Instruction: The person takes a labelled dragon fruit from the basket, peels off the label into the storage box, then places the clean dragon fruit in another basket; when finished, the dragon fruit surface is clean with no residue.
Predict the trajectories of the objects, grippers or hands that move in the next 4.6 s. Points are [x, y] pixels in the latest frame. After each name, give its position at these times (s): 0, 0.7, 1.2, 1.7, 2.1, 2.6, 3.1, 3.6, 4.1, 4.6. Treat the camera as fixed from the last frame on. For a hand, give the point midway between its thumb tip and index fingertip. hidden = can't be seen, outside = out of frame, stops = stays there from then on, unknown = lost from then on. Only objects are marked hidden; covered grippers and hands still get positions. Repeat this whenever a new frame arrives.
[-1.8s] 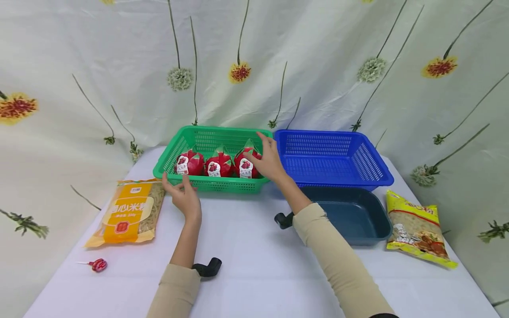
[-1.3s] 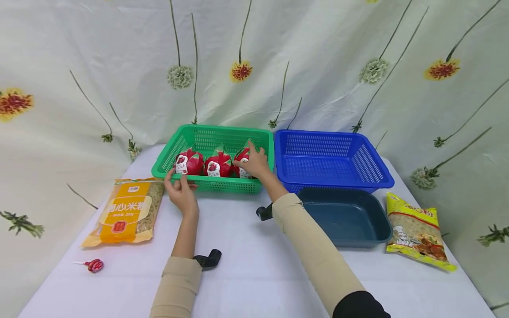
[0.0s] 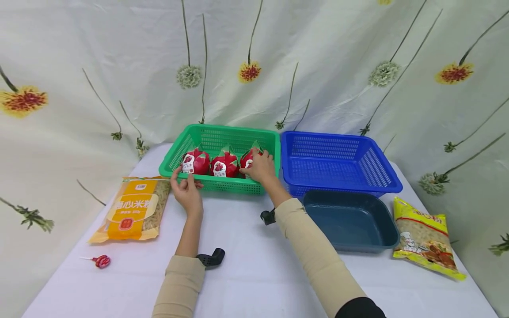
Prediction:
red dragon fruit: [251, 162] [251, 159] [262, 163] [268, 233] [259, 238] [259, 233] [262, 233] [258, 229] stops
white and red fruit label: [249, 165] [251, 162] [270, 176] [282, 239] [273, 241] [273, 237] [274, 235] [271, 228] stops
left hand: [175, 170] [176, 170] [176, 170] [176, 169] [176, 168] [176, 169] [177, 169] [182, 167] [250, 227] [252, 227]
right hand: [237, 157] [239, 152] [250, 161] [257, 237] [247, 242] [253, 234] [267, 230] [265, 227] stops

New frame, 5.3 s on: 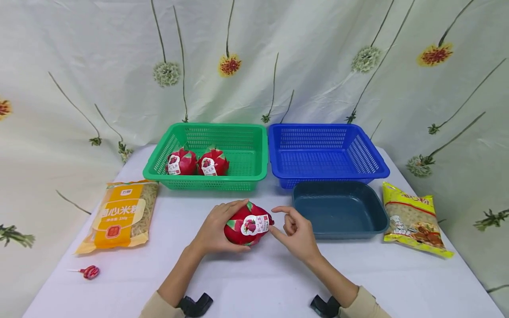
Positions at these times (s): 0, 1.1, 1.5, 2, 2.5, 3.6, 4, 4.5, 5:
white and red fruit label: [254, 224] [258, 227] [257, 226] [313, 207] [325, 211] stops
right hand: [260, 219] [260, 218] [261, 221] [316, 197] [318, 199] [313, 210] [313, 210] [316, 207] [359, 165]

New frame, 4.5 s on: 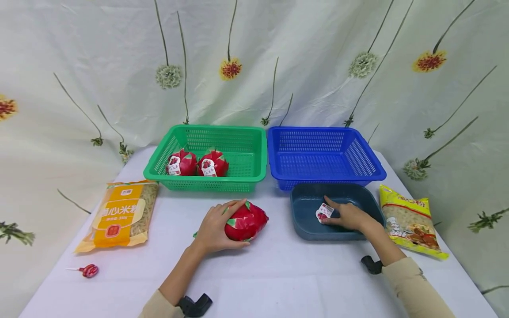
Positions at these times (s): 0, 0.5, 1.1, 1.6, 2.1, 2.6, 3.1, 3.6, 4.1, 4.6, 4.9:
red dragon fruit: [244, 221] [244, 221] [244, 221] [266, 180] [315, 127] [322, 144] [315, 156] [313, 159] [315, 162] [318, 160] [332, 158]
left hand: [238, 221] [238, 221] [238, 221] [259, 178] [306, 122] [316, 140] [310, 149] [308, 154] [305, 159] [307, 160] [321, 158]
right hand: [314, 208] [357, 167] [361, 169] stops

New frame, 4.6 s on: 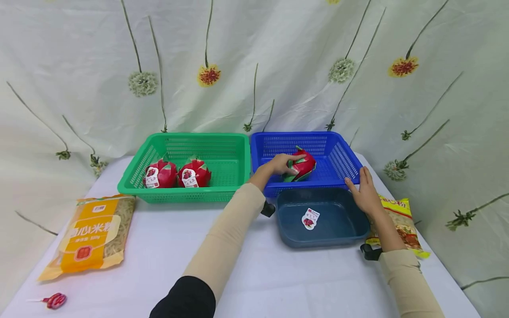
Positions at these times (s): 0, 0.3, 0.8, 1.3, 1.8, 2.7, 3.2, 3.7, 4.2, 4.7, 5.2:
red dragon fruit: [301, 165] [316, 162] [330, 163] [329, 164] [325, 165] stops
red dragon fruit: [194, 175] [194, 175] [194, 175] [194, 175] [194, 175] [194, 175] [194, 175] [194, 175] [191, 174] [193, 172] [205, 159]
white and red fruit label: [189, 178] [189, 178] [189, 178] [189, 178] [189, 178] [189, 178] [189, 178] [189, 178] [187, 178] [190, 176] [204, 163]
left hand: [291, 165] [305, 162] [320, 163] [312, 161] [239, 135] [134, 185] stops

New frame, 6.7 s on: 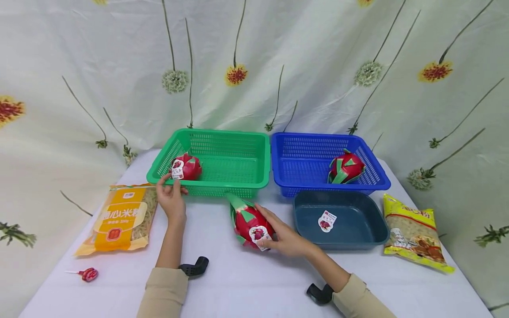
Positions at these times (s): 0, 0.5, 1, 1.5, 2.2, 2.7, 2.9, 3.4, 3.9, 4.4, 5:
red dragon fruit: [253, 225] [252, 224] [242, 233] [241, 231] [241, 231] [244, 229] [244, 228] [243, 227] [245, 227] stops
white and red fruit label: [260, 237] [259, 232] [255, 235] [256, 231] [256, 230] [257, 227] [256, 227] [255, 227] [257, 229] stops
left hand: [164, 176] [164, 176] [164, 176] [164, 177] [204, 190] [238, 224] stops
right hand: [247, 223] [252, 221] [247, 229] [246, 231] [249, 229] [249, 227] [249, 227] [257, 218] [257, 219] [260, 223] [260, 232]

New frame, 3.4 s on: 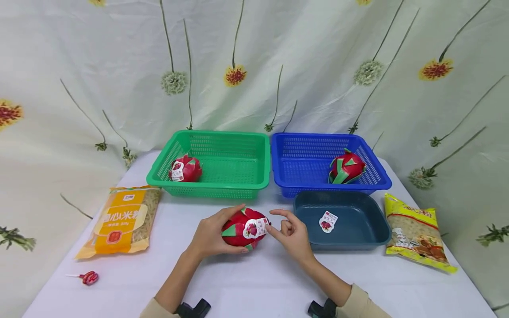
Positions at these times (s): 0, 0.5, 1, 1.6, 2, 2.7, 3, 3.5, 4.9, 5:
white and red fruit label: [255, 228] [258, 230] [258, 230] [257, 234] [296, 226] [339, 221] stops
right hand: [258, 219] [258, 220] [260, 224] [261, 233] [301, 217] [331, 210] [326, 215] [324, 221] [368, 173] [366, 175]

